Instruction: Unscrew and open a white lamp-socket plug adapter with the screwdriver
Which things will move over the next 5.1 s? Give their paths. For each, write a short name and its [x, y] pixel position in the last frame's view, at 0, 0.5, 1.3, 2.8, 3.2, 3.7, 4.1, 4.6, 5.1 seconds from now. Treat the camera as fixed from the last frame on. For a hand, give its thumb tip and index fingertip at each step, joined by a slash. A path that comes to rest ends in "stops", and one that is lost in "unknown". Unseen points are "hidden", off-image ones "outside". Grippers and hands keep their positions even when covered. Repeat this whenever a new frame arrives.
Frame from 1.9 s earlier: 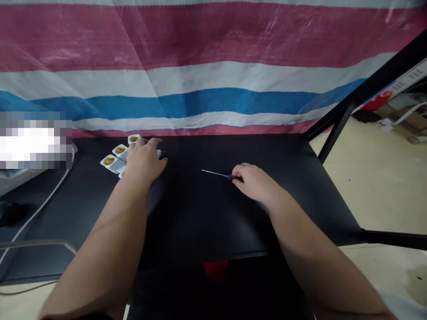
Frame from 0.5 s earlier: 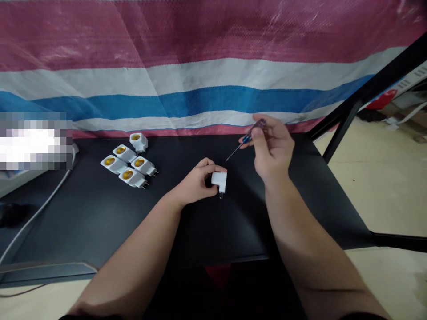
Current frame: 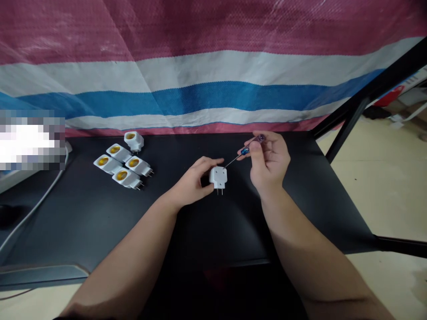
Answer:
white lamp-socket plug adapter: [218, 178] [219, 180] [219, 183] [221, 185] [220, 185] [220, 184] [219, 181] [222, 184] [227, 191]
small screwdriver with blue and red handle: [243, 153] [233, 161] [228, 163] [226, 169] [226, 171] [229, 167] [243, 159] [228, 168] [223, 171]
left hand: [217, 184]/[225, 163] [215, 186]/[223, 172] [212, 187]/[228, 173] [219, 191]/[227, 181] [218, 191]/[227, 180] [219, 191]/[228, 180] [216, 187]/[229, 175] [217, 188]/[227, 177] [224, 196]/[235, 186]
right hand: [252, 144]/[253, 134] [231, 157]/[234, 148] [229, 161]/[224, 150] [235, 166]/[232, 165] [236, 164]/[230, 162] [238, 152]/[228, 162] [267, 138]/[249, 151] [235, 156]/[227, 163] [221, 168]/[224, 157]

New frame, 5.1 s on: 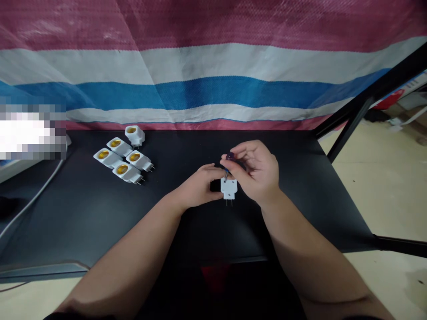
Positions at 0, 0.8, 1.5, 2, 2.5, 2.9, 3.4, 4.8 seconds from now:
white lamp-socket plug adapter: [229, 188] [228, 189] [228, 187] [228, 188] [228, 187] [228, 186] [227, 187] [222, 178]
small screwdriver with blue and red handle: [228, 166] [234, 168] [239, 167] [235, 170] [230, 168] [234, 167] [230, 169] [234, 164]
left hand: [225, 193]/[237, 183] [224, 193]/[231, 187] [227, 193]/[239, 182] [225, 193]/[234, 185] [226, 193]/[230, 188] [225, 192]/[233, 185] [225, 192]/[230, 187] [219, 183]/[228, 176]
right hand: [225, 164]/[229, 152] [243, 155]/[228, 159] [253, 142]/[236, 154] [246, 151]/[231, 157] [237, 158]/[234, 159] [247, 153]/[238, 158] [234, 162]/[233, 162] [248, 142]/[236, 154]

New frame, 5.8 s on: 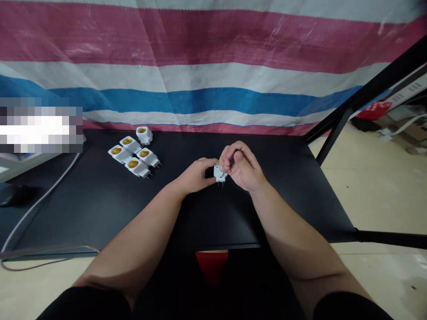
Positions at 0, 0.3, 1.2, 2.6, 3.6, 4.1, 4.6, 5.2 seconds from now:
white lamp-socket plug adapter: [220, 173] [221, 173] [222, 175] [221, 178] [212, 162] [214, 163] [214, 165] [217, 167]
small screwdriver with blue and red handle: [228, 165] [226, 164] [226, 165] [229, 169] [230, 176] [227, 181] stops
left hand: [219, 178]/[224, 170] [219, 178]/[225, 171] [220, 178]/[222, 174] [220, 180]/[224, 174] [206, 156]/[210, 150] [212, 172]/[214, 152] [214, 171]/[218, 159] [217, 175]/[221, 161]
right hand: [235, 153]/[228, 158] [221, 164]/[217, 161] [230, 156]/[226, 158] [239, 147]/[226, 167] [226, 155]/[228, 157] [216, 170]/[213, 158] [219, 173]/[216, 161] [222, 176]/[218, 165]

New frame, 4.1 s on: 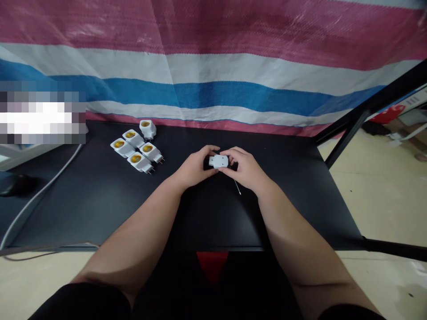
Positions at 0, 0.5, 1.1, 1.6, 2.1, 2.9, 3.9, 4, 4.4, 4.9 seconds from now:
white adapter back cover: [221, 161] [224, 163] [226, 166] [226, 161] [243, 156] hidden hidden hidden hidden hidden
left hand: [217, 171]/[219, 150] [219, 171]/[223, 158] [222, 175]/[227, 160] [220, 173]/[223, 159] [215, 167]/[216, 155] [223, 170]/[218, 159] [221, 171]/[217, 160] [222, 171]/[218, 160] [222, 171]/[218, 160] [219, 163]/[215, 151]
right hand: [220, 169]/[218, 157] [224, 173]/[222, 160] [227, 176]/[223, 164] [228, 172]/[223, 160] [244, 164]/[245, 157] [229, 165]/[224, 161] [228, 171]/[226, 164] [228, 171]/[226, 164] [226, 172]/[225, 167] [222, 166]/[229, 167]

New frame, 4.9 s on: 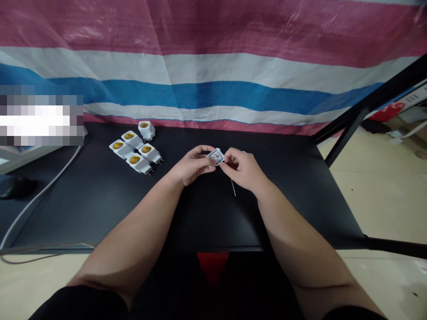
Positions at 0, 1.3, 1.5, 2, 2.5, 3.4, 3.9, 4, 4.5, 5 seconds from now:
left hand: [218, 163]/[214, 151] [222, 164]/[218, 153] [218, 162]/[214, 151] [221, 162]/[218, 149] [221, 162]/[216, 150] [213, 154]/[208, 145] [220, 159]/[216, 149] stops
right hand: [221, 166]/[228, 166] [225, 159]/[224, 161] [228, 158]/[230, 160] [224, 159]/[221, 159] [225, 160]/[224, 161] [223, 160]/[223, 159] [223, 157]/[221, 157] [223, 156]/[222, 157] [222, 157]/[223, 158] [219, 156]/[230, 155]

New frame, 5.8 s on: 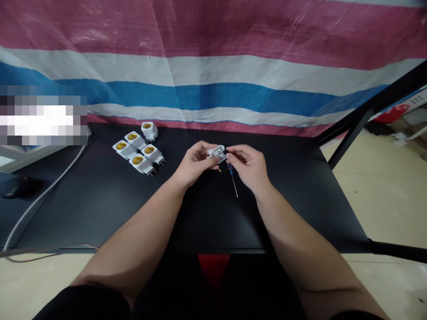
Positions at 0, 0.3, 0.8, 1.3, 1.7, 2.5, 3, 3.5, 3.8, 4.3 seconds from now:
right hand: [226, 155]/[226, 151] [227, 154]/[228, 153] [228, 152]/[228, 151] [228, 152]/[229, 152] [227, 152]/[228, 152] [229, 154]/[230, 155] [228, 152]/[229, 154] [226, 154]/[233, 157] [229, 152]/[231, 152] [247, 162]/[245, 154]

